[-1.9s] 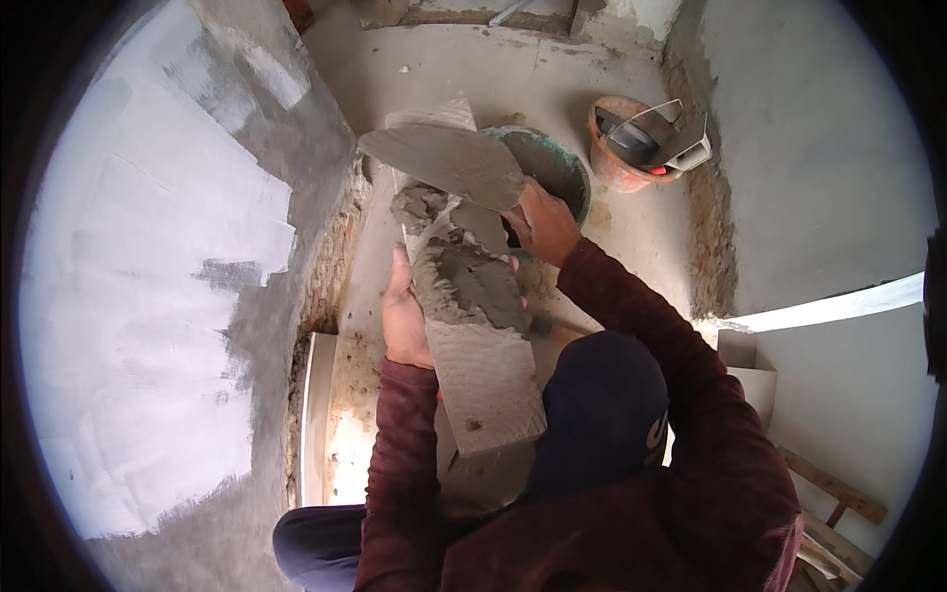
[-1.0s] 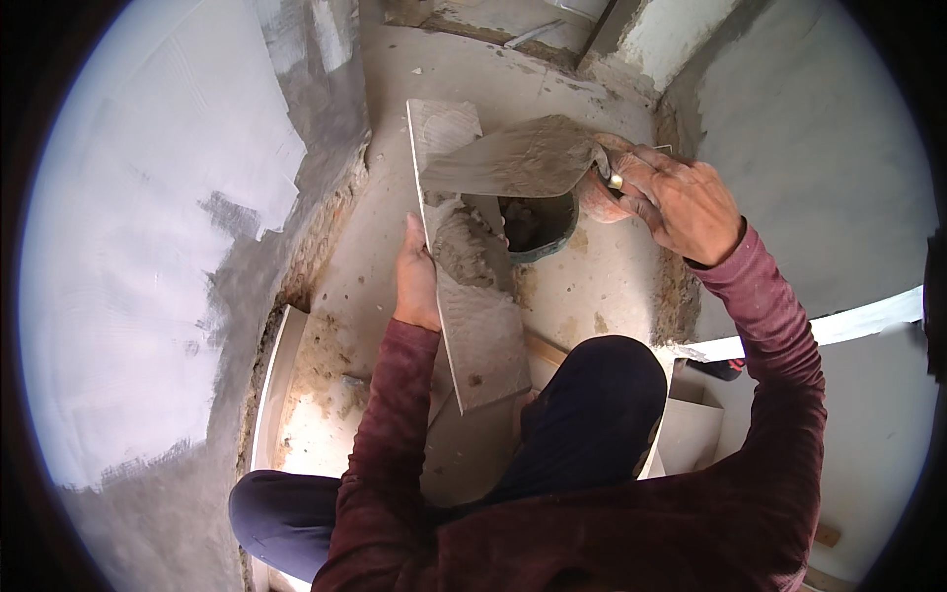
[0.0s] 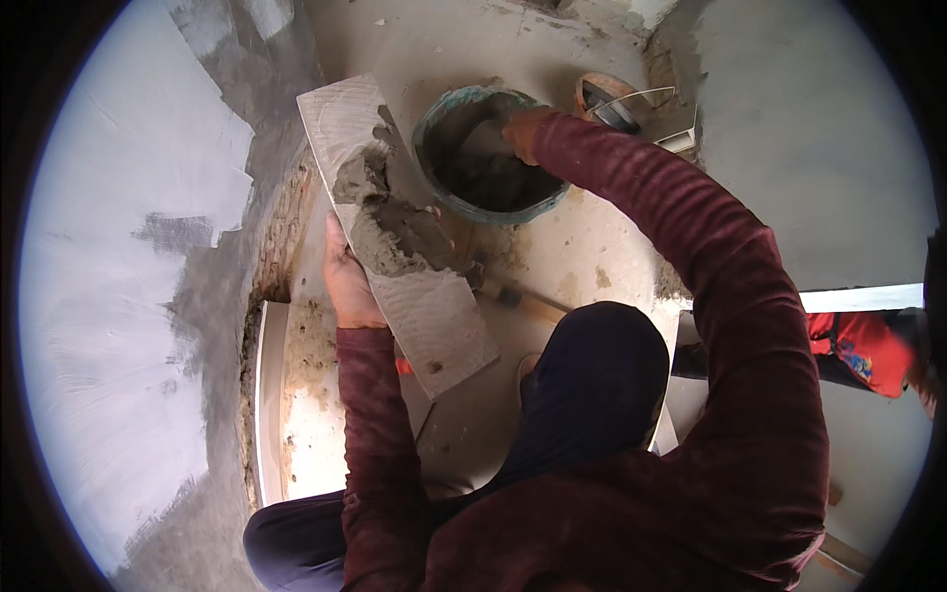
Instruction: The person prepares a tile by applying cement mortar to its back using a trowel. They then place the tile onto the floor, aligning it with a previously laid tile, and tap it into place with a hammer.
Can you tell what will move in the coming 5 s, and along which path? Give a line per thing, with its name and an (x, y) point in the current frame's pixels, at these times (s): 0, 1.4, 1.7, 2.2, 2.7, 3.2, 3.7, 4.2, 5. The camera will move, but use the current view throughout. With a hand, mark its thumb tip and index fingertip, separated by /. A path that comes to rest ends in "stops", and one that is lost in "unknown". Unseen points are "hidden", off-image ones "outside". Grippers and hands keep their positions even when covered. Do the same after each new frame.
long rectangular ceramic tile: (392, 232) (431, 195) (436, 197) (421, 207) (390, 237) (390, 248) (388, 252) stops
steel trowel: (485, 141) (560, 207) (591, 185) (595, 236) (514, 138) (517, 153) (522, 156) (506, 154) (449, 159)
left hand: (333, 213)/(376, 186) (370, 161)/(414, 127) (367, 161)/(427, 126) (341, 172)/(409, 134) (323, 208)/(380, 171) (328, 227)/(366, 196) (324, 231)/(358, 203) (330, 234)/(366, 206) (334, 233)/(360, 207)
right hand: (523, 151)/(525, 146) (646, 292)/(644, 254) (647, 292)/(658, 256) (633, 289)/(641, 269) (551, 146)/(555, 144) (557, 165)/(550, 156) (550, 156)/(549, 150) (534, 148)/(527, 140) (483, 159)/(482, 154)

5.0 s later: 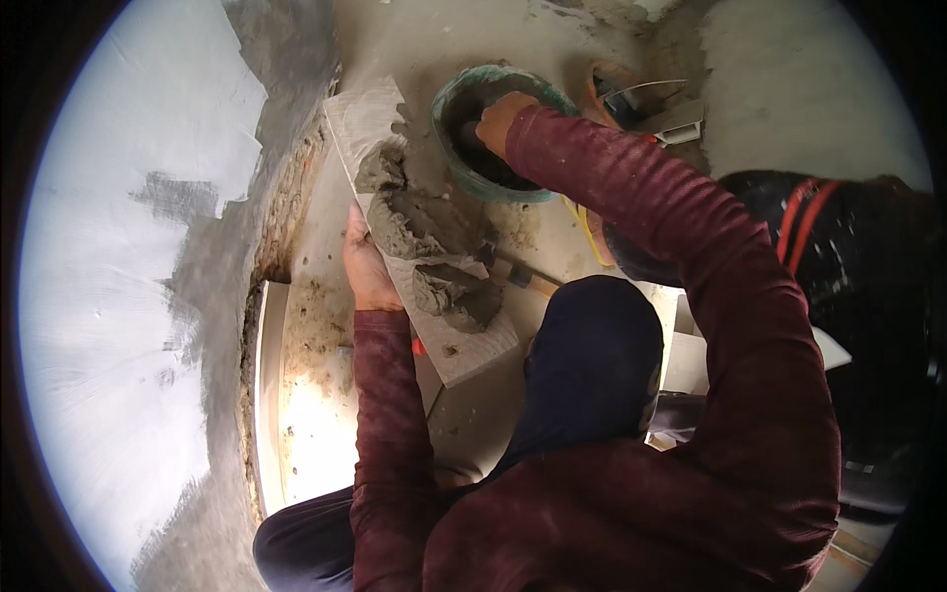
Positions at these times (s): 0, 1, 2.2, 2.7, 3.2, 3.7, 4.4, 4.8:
long rectangular ceramic tile: (414, 231) (408, 237) (423, 228) (424, 235) (496, 201) (516, 200) (502, 201) (519, 199)
steel trowel: (471, 136) (500, 147) (505, 162) (526, 149) (547, 105) (519, 138) (594, 138) (590, 121)
left hand: (357, 204)/(384, 178) (347, 214)/(378, 188) (364, 203)/(391, 181) (374, 209)/(403, 189) (444, 173)/(478, 159) (458, 174)/(493, 160) (457, 164)/(511, 151) (464, 162)/(525, 147)
right hand: (506, 139)/(504, 133) (531, 166)/(533, 158) (541, 169)/(560, 178) (592, 164)/(587, 183) (593, 189)/(593, 154) (532, 206)/(545, 180) (621, 212)/(634, 185) (676, 193)/(676, 151)

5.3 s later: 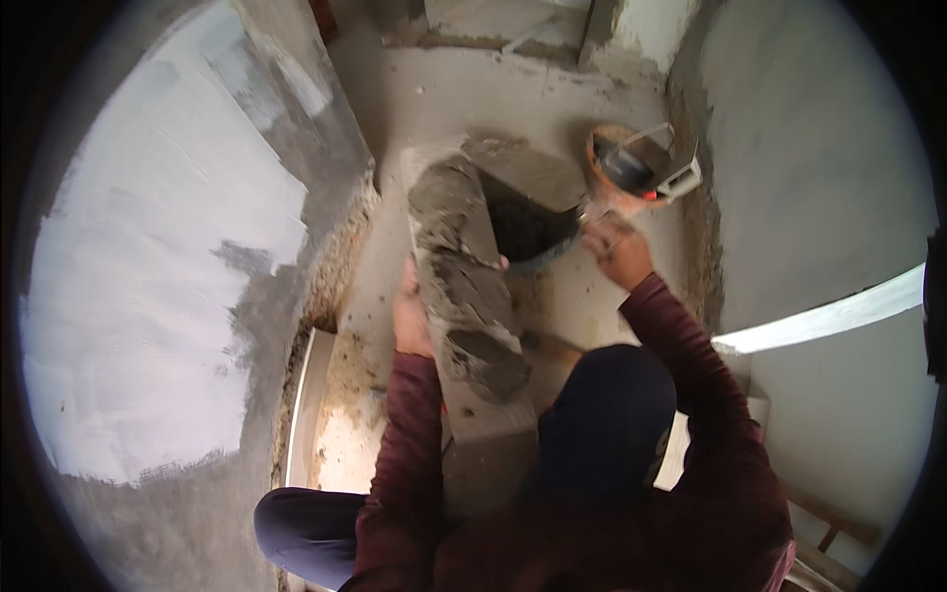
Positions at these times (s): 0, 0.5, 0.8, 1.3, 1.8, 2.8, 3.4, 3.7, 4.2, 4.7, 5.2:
long rectangular ceramic tile: (466, 286) (420, 308) (409, 326) (408, 326) (426, 313) (433, 281) (423, 298) (421, 302) (416, 305) (415, 295) (446, 249)
steel trowel: (540, 178) (496, 191) (486, 204) (500, 234) (507, 204) (560, 175) (519, 136) (522, 209) (517, 235) (525, 244) (543, 201)
left hand: (414, 257)/(456, 239) (369, 300)/(395, 278) (363, 319)/(383, 301) (360, 318)/(382, 299) (378, 302)/(403, 287) (381, 278)/(422, 253) (373, 275)/(417, 251) (368, 284)/(396, 266) (368, 291)/(392, 275) (366, 277)/(389, 260) (390, 223)/(421, 201)
right hand: (591, 241)/(589, 210) (536, 199)/(538, 198) (518, 209)/(521, 205) (527, 230)/(552, 229) (577, 234)/(566, 236) (610, 254)/(601, 218) (614, 193)/(600, 163) (560, 204)/(564, 197) (552, 231)/(555, 223) (576, 222)/(574, 226) (628, 268)/(613, 243)

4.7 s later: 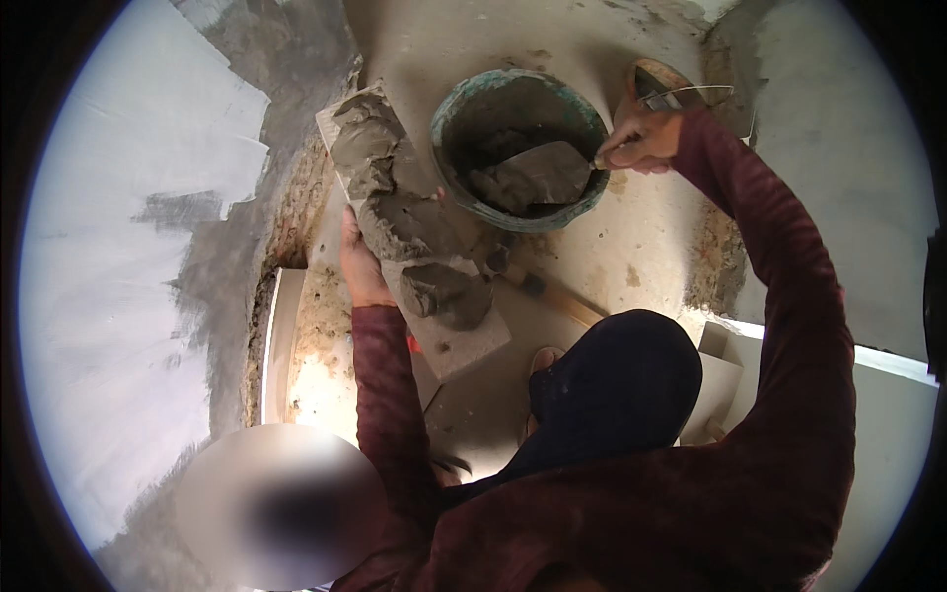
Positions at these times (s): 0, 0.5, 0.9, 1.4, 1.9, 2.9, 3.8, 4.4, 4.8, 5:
long rectangular ceramic tile: (408, 226) (454, 172) (485, 164) (477, 146) (492, 180) (475, 204) (439, 245) (415, 279) (417, 268) (440, 260)
steel trowel: (547, 175) (595, 135) (579, 168) (620, 181) (629, 205) (552, 122) (547, 144) (535, 165) (553, 176) (563, 134)
left hand: (347, 205)/(377, 181) (384, 135)/(427, 110) (405, 117)/(448, 92) (390, 84)/(437, 58) (423, 135)/(473, 121) (410, 176)/(456, 161) (382, 225)/(420, 208) (361, 266)/(395, 243) (361, 258)/(387, 236) (380, 248)/(411, 228)
right hand: (616, 163)/(608, 165) (680, 235)/(664, 201) (611, 269)/(626, 233) (639, 272)/(655, 248) (722, 280)/(721, 237) (662, 173)/(644, 187) (611, 147)/(603, 142) (587, 153)/(586, 142) (625, 160)/(633, 164) (662, 187)/(649, 181)

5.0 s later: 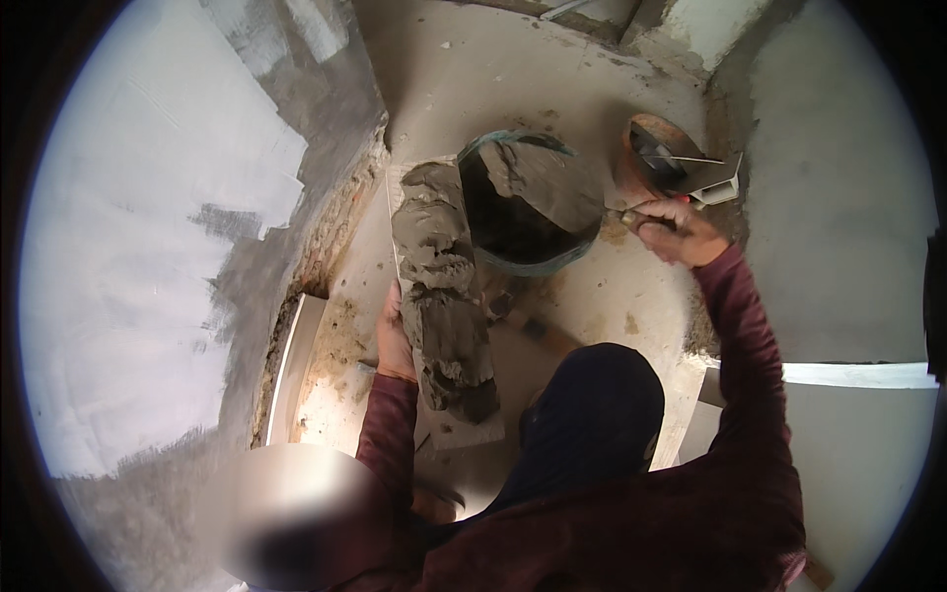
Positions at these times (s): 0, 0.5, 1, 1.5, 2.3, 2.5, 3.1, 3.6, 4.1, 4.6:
long rectangular ceramic tile: (445, 299) (478, 290) (462, 285) (462, 288) (463, 243) (464, 233) (473, 239) (473, 240) (468, 241) (429, 278)
steel trowel: (555, 188) (544, 200) (574, 221) (562, 231) (585, 325) (590, 337) (575, 313) (594, 312) (588, 263) (548, 222)
left hand: (393, 284)/(422, 269) (427, 274)/(453, 259) (414, 264)/(468, 247) (406, 262)/(441, 242) (404, 202)/(467, 181) (406, 193)/(457, 169) (411, 197)/(463, 177) (410, 199)/(468, 179) (404, 208)/(453, 187) (370, 261)/(407, 237)
right hand: (644, 233)/(634, 229) (554, 273)/(566, 247) (593, 289)/(602, 267) (596, 296)/(602, 269) (636, 359)/(637, 340) (636, 362)/(636, 348) (656, 334)/(652, 316) (653, 356)/(650, 329) (643, 325)/(645, 290) (585, 213)/(587, 205)

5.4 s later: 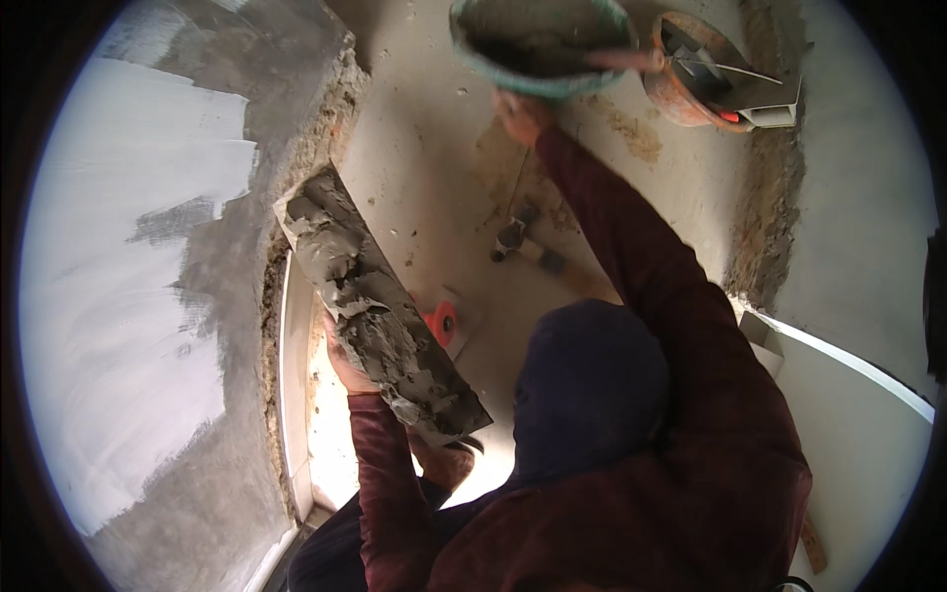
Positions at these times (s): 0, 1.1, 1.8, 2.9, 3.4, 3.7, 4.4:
long rectangular ceramic tile: (376, 308) (441, 224) (455, 140) (410, 180) (398, 171) (394, 175) (378, 181)
green mortar bucket: (542, 37) (587, 23) stops
left hand: (325, 321)/(341, 291) (362, 187)/(417, 142) (206, 217)/(402, 77) (387, 225)/(390, 188) (381, 208)/(383, 177) (379, 221)/(379, 193) (355, 288)/(362, 266)
right hand: (492, 98)/(495, 92) (596, 371)/(604, 339) (800, 499)/(805, 471) (497, 84)/(495, 86) (458, 70)/(461, 73) (449, 77)/(450, 78) (430, 76)/(426, 72)

